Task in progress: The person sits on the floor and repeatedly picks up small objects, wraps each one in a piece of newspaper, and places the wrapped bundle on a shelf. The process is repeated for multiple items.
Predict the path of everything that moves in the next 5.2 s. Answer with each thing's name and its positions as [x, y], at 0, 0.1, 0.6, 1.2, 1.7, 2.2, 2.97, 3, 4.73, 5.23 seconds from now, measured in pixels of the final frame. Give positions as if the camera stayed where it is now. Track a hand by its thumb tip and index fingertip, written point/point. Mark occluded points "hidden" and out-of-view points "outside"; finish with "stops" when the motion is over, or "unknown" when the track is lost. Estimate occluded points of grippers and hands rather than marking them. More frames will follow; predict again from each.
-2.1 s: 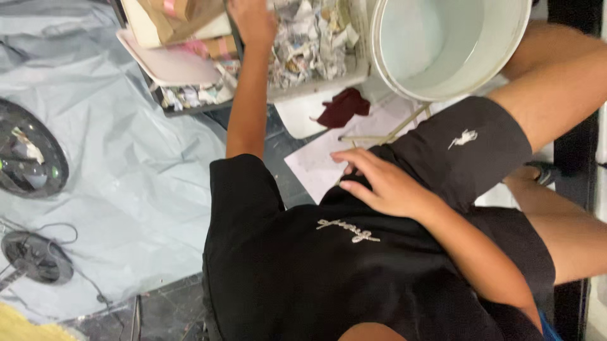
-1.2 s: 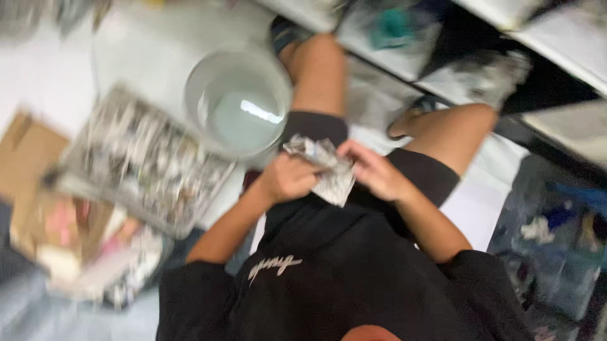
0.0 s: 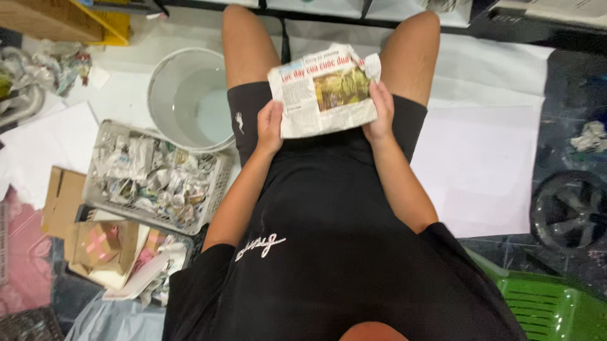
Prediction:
newspaper sheet with red headline and blue panel: [322, 93] [317, 85] [298, 111] [292, 84] [240, 103] [238, 113] [243, 109] [240, 108] [236, 115] [256, 103]
small white dish: hidden hidden hidden hidden hidden hidden hidden hidden [336, 65] [313, 59]
left hand: [279, 104]/[288, 104] [270, 100]/[282, 101] [327, 152]/[316, 144] [302, 128]/[287, 128] [223, 136]/[218, 139] [260, 138]/[254, 128] [274, 135]/[268, 129] [271, 127]/[267, 120] [283, 132]/[283, 118] [290, 134]/[292, 123]
right hand: [370, 85]/[361, 77] [358, 87]/[357, 74] [324, 125]/[314, 111] [345, 98]/[333, 97] [312, 123]/[313, 122] [303, 120]/[296, 117] [290, 78]/[294, 62] [291, 78]/[295, 62] [341, 62]/[349, 53] [321, 48]/[321, 49]

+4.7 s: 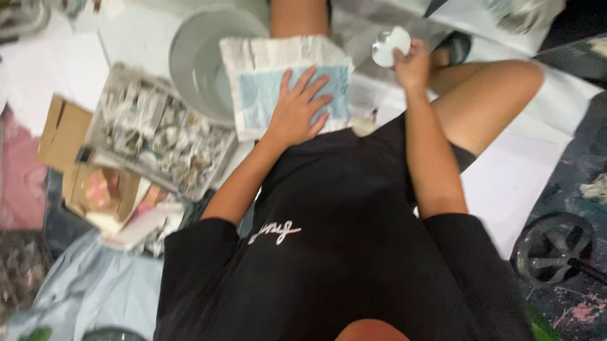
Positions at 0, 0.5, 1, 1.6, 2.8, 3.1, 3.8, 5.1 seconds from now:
newspaper sheet with red headline and blue panel: [280, 83] [304, 75] [305, 93] [320, 77] [304, 89] [307, 88] [315, 80] [313, 68]
small white dish: [391, 46] [374, 35] [309, 67] [320, 53] hidden hidden hidden hidden
left hand: [326, 114]/[329, 98] [331, 117]/[337, 105] [252, 42]/[252, 36] [316, 108]/[315, 75] [313, 56]/[303, 46] [308, 61]/[313, 52] [318, 74]/[319, 53] [303, 61]/[296, 60]
right hand: [397, 44]/[409, 35] [387, 25]/[385, 25] [319, 62]/[319, 52] [331, 47]/[333, 41] [314, 125]/[310, 80] [314, 120]/[309, 83] [335, 69]/[332, 64] [317, 82]/[321, 60]

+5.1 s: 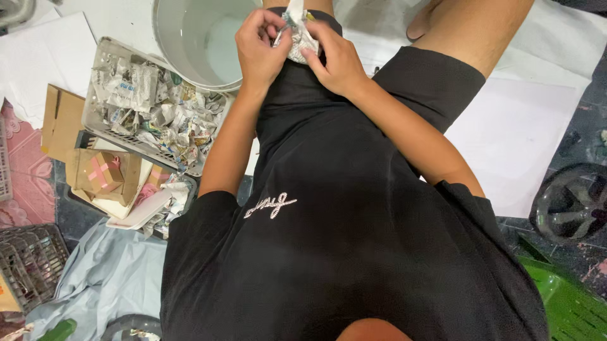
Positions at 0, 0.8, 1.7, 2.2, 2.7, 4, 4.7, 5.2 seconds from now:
newspaper sheet with red headline and blue panel: [298, 36] [299, 39] [397, 5] outside hidden hidden hidden hidden
left hand: [286, 29]/[279, 29] [289, 58]/[296, 36] outside [514, 13]/outside [430, 36]/[439, 9] [177, 158]/[184, 157] [199, 176]/[192, 176] [213, 162]/[209, 160]
right hand: [303, 52]/[305, 26] [308, 64]/[302, 39] [420, 31]/outside outside unknown

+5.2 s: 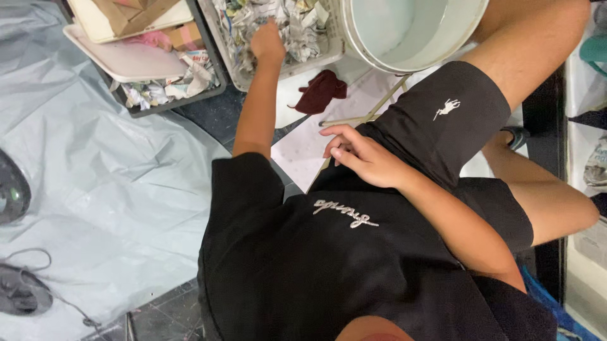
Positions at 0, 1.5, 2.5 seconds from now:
left hand: [275, 36]/[274, 30] [278, 0]/outside [384, 60]/[385, 47]
right hand: [337, 152]/[324, 135] [366, 132]/[365, 104] [424, 139]/[426, 104]

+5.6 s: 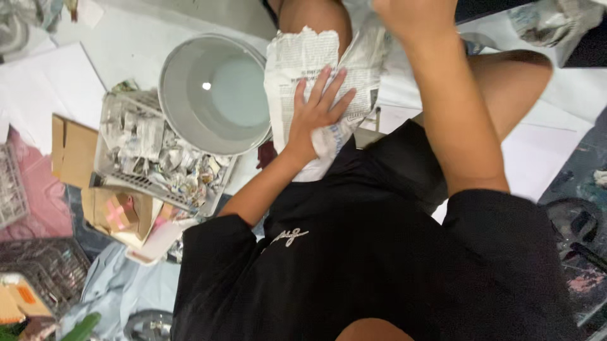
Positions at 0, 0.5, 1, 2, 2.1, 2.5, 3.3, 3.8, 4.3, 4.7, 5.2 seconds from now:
torn newspaper sheet with black text: [313, 90] [311, 91] [295, 94] [310, 120] [304, 112] [312, 123] [323, 111] [313, 113] [318, 109] [312, 91] [299, 96]
blue and white floral dish: hidden hidden outside [312, 86] [309, 89] [313, 87] [320, 93] [306, 103] [311, 99] hidden hidden
left hand: [348, 121]/[353, 91] [338, 124]/[350, 101] [330, 146]/[326, 110] [256, 74]/[244, 64] [265, 58]/[252, 48] [276, 69]/[252, 32] [315, 108]/[315, 97] [293, 75]/[290, 72] [305, 66]/[307, 56] [302, 74]/[313, 69] [275, 81]/[283, 66]

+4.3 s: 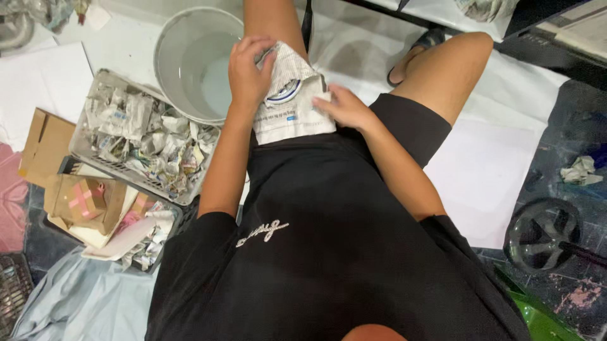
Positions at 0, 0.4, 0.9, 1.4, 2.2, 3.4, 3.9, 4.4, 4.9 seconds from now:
torn newspaper sheet with black text: [289, 97] [282, 78] [269, 82] [279, 79] [282, 62] outside outside hidden hidden
left hand: [273, 53]/[273, 43] [270, 61]/[280, 55] [246, 70]/[253, 55] [269, 121]/[246, 84] [277, 101]/[276, 85] [463, 80]/[488, 44] [441, 78]/[461, 44] [413, 80]/[431, 40] [271, 148]/[279, 145]
right hand: [314, 97]/[317, 84] [299, 74]/[295, 72] [288, 114]/[275, 82] [292, 94]/[293, 81] [306, 94]/[287, 74] outside outside [527, 2]/[485, 14] [285, 103]/[270, 123]

